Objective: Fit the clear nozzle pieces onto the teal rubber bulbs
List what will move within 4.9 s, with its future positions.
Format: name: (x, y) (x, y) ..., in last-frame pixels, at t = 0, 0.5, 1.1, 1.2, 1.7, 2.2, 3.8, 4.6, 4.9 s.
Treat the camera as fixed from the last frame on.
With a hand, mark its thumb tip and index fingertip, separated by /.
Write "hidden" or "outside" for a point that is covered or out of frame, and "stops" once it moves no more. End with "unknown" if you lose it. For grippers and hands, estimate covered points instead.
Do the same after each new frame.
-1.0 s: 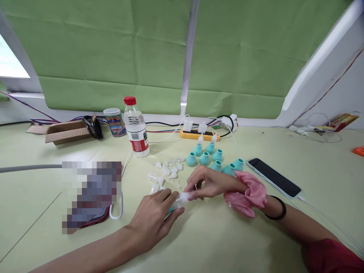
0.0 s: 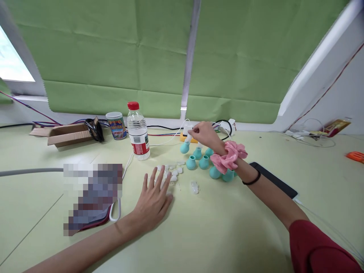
clear plastic valve tube: hidden hidden hidden hidden (168, 182) (171, 184) (188, 204) (192, 209) (182, 196)
left hand: (169, 194)/(173, 174) (168, 192)/(170, 187) (165, 185)/(172, 176) (165, 186)/(175, 175) (169, 185)/(173, 177) (173, 182)/(173, 177) (190, 202)/(188, 177) (191, 211)/(186, 171) (183, 188)/(180, 168)
right hand: (190, 131)/(192, 136) (188, 138)/(191, 135) (183, 187)/(182, 187) (185, 187)/(183, 188) (185, 187)/(184, 190) (182, 185)/(181, 182) (204, 220)/(197, 219) (195, 227)/(196, 194) (203, 177)/(202, 155)

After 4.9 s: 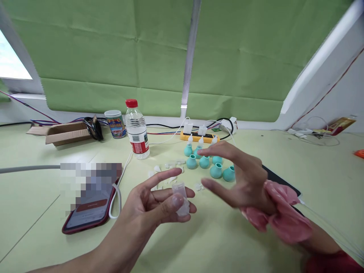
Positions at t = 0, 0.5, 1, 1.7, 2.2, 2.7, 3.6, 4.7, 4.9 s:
teal rubber bulb: (192, 162) (191, 163) (208, 186) (207, 195) (201, 192) (153, 188) (161, 192) (170, 203) (168, 203)
clear plastic valve tube: (181, 199) (183, 201) (179, 189) (184, 196) (184, 195) (149, 161) (177, 183) (182, 195) (182, 195)
translucent nozzle tip: hidden hidden hidden hidden hidden hidden (188, 177) (190, 183) (191, 188)
left hand: (182, 191)/(179, 169) (191, 214)/(186, 191) (184, 200)/(178, 185) (181, 207)/(190, 187) (182, 206)/(197, 189) (151, 169)/(160, 157) (187, 190)/(184, 191) (187, 201)/(188, 195) (190, 201)/(191, 200)
right hand: (204, 180)/(203, 156) (190, 164)/(195, 161) (200, 191)/(213, 187) (199, 194)/(193, 193) (186, 215)/(190, 204) (185, 172)/(179, 161) (187, 179)/(189, 182) (194, 187)/(193, 182) (200, 194)/(195, 187)

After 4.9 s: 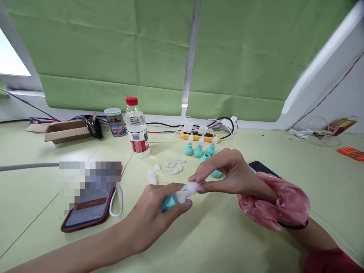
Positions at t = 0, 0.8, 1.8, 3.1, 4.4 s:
teal rubber bulb: (168, 202) (168, 205) (195, 174) (206, 161) (206, 161)
clear plastic valve tube: (182, 194) (179, 196) (197, 163) (206, 158) (206, 158)
translucent nozzle tip: (192, 187) (186, 188) (198, 156) (207, 154) (207, 154)
clear plastic valve tube: (201, 186) (201, 186) (201, 186) (190, 182) (182, 177)
left hand: (191, 201)/(192, 200) (182, 201)/(184, 194) (170, 173)/(172, 163) (169, 182)/(172, 180) (176, 177)/(181, 175)
right hand: (201, 194)/(196, 186) (192, 197)/(188, 184) (199, 155)/(198, 157) (193, 185)/(188, 183) (183, 180)/(178, 173)

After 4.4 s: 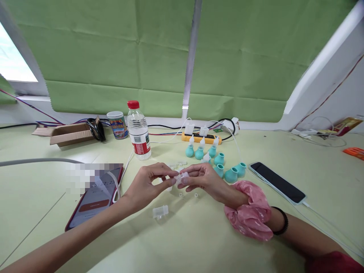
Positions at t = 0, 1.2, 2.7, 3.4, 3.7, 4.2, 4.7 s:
teal rubber bulb: (218, 170) (218, 170) (218, 170) (218, 170) (218, 171) (219, 184) (205, 189)
clear plastic valve tube: (182, 179) (183, 181) (182, 190) (179, 189) (183, 191) (184, 188) (182, 187)
left hand: (176, 180)/(181, 177) (176, 186)/(184, 176) (182, 201)/(187, 186) (182, 196)/(181, 186) (183, 201)/(183, 182) (185, 197)/(187, 184) (183, 193)/(188, 183)
right hand: (183, 182)/(178, 176) (182, 173)/(183, 184) (186, 204)/(181, 182) (199, 193)/(191, 173) (221, 173)/(223, 166) (222, 186)/(224, 177) (203, 185)/(202, 186)

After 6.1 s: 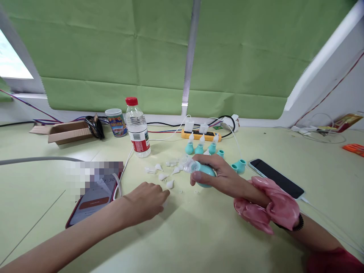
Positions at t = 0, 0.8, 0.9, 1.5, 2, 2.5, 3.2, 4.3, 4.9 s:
teal rubber bulb: (205, 174) (206, 171) (205, 171) (206, 173) (206, 174) (205, 174) (213, 174) (204, 181) (199, 151)
clear plastic valve tube: (189, 165) (193, 157) (192, 157) (194, 160) (196, 157) (191, 166) (194, 170) (188, 175) (191, 139)
translucent nozzle tip: (169, 184) (169, 184) (169, 184) (169, 184) (169, 184) (183, 178) (180, 168) (180, 172) (186, 132)
clear plastic valve tube: (163, 199) (168, 176) (167, 175) (162, 176) hidden hidden hidden hidden hidden
left hand: (159, 206)/(161, 202) (163, 176)/(169, 174) (160, 173)/(164, 170) (160, 177)/(167, 172) (168, 181)/(178, 172) (177, 184)/(183, 178) (183, 173)/(183, 166) (181, 172)/(184, 172) (171, 159)/(174, 151)
right hand: (191, 174)/(193, 181) (191, 167)/(194, 173) (191, 168)/(194, 173) (192, 169)/(192, 174) (195, 164)/(195, 171) (191, 172)/(198, 182) (200, 178)/(194, 173) (189, 182)/(185, 180) (189, 142)/(188, 146)

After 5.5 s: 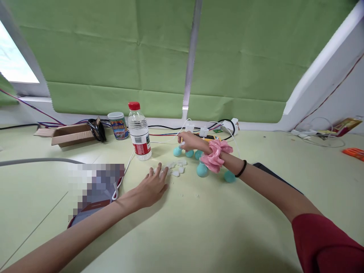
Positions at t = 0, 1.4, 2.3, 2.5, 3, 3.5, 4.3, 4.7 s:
clear plastic valve tube: hidden hidden (179, 191) (180, 191) (184, 185) (185, 185) (186, 191) (185, 196)
right hand: (182, 147)/(180, 143) (177, 194)/(174, 174) (179, 199)/(173, 184) (179, 198)/(174, 180) (185, 189)/(178, 182) (184, 191)/(180, 184) (187, 196)/(184, 188) (183, 201)/(188, 192)

